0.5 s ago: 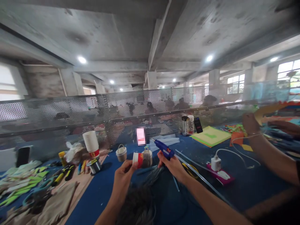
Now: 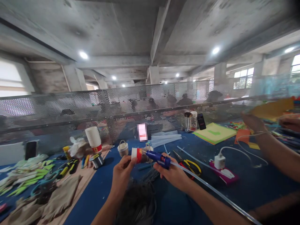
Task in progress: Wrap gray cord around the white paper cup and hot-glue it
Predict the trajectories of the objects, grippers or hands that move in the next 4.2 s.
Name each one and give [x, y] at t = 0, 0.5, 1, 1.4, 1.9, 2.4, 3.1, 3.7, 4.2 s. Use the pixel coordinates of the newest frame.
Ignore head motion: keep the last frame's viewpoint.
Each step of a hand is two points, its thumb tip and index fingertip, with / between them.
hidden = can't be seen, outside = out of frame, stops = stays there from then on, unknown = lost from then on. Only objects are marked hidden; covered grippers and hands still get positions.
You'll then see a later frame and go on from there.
right hand: [156, 166]/[158, 165] [155, 167]/[156, 165] [154, 168]/[157, 167] [155, 167]/[157, 168] [155, 166]/[158, 170] [156, 166]/[159, 171] [156, 165]/[160, 172] [156, 164]/[157, 168] [157, 163]/[157, 166]

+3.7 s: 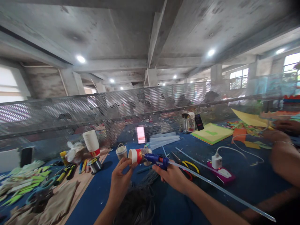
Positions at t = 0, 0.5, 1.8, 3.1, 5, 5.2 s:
blue hot glue gun: [158, 161] [159, 159] [161, 156] [159, 159] [178, 163] hidden
left hand: [137, 163]/[137, 162] [137, 165]/[136, 164] [137, 166]/[138, 166] [135, 163]/[136, 160] [130, 160]/[130, 157] [130, 160]/[130, 157]
right hand: [154, 167]/[155, 170] [155, 165]/[155, 168] [157, 161]/[158, 168] [154, 165]/[155, 170] [174, 156]/[174, 163] unknown

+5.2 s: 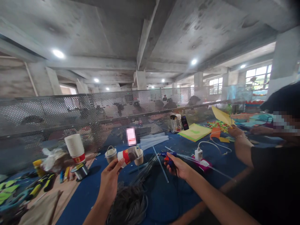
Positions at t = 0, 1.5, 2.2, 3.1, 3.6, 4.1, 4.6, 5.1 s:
white paper cup with red band: [127, 156] [130, 156] [135, 159] [141, 163] [141, 163] [142, 163] [142, 164] [136, 158]
left hand: [123, 160]/[123, 157] [127, 160]/[127, 157] [132, 164]/[132, 162] [137, 167]/[137, 170] [137, 167]/[138, 170] [138, 168]/[139, 170] [137, 168]/[139, 170] [132, 164]/[134, 161]

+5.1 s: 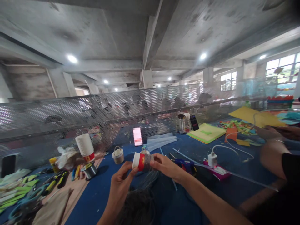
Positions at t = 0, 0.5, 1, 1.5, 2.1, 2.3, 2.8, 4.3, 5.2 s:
white paper cup with red band: [142, 162] [141, 163] [145, 166] [146, 170] [149, 174] [149, 176] [149, 175] [142, 165] [138, 163]
left hand: [138, 169]/[140, 165] [135, 167]/[138, 163] [137, 170]/[139, 173] [140, 171]/[142, 176] [143, 173]/[143, 181] [144, 174]/[144, 183] [143, 175]/[144, 182] [136, 167]/[139, 166] [134, 166]/[136, 167]
right hand: [151, 160]/[149, 160] [150, 168]/[149, 152] [153, 158]/[150, 156] [156, 153]/[154, 152] [158, 151]/[156, 149] [158, 151]/[156, 150] [157, 154]/[155, 153] [148, 168]/[148, 159] [154, 163]/[150, 164]

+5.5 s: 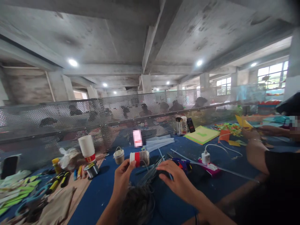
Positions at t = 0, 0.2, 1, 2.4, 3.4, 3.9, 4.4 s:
blue hot glue gun: [182, 163] [182, 163] [183, 165] [155, 149] [151, 164] stops
right hand: [161, 175]/[157, 171] [189, 174]/[186, 175] [182, 163]/[190, 172] [153, 157]/[153, 165] [150, 171]/[151, 172] [149, 171]/[155, 173] [150, 170]/[156, 172]

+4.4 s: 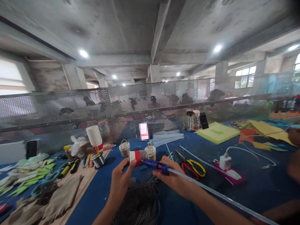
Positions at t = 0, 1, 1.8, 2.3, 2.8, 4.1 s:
blue hot glue gun: [157, 166] [158, 165] [159, 163] [159, 163] [160, 162] [161, 159]
left hand: [136, 161]/[138, 159] [136, 162]/[138, 160] [137, 162]/[138, 160] [137, 162]/[139, 160] [139, 163]/[140, 159] [140, 166]/[142, 166]
right hand: [155, 172]/[163, 175] [156, 172]/[163, 173] [157, 169]/[164, 171] [158, 168]/[164, 171] [158, 167]/[163, 170] [159, 165]/[163, 165]

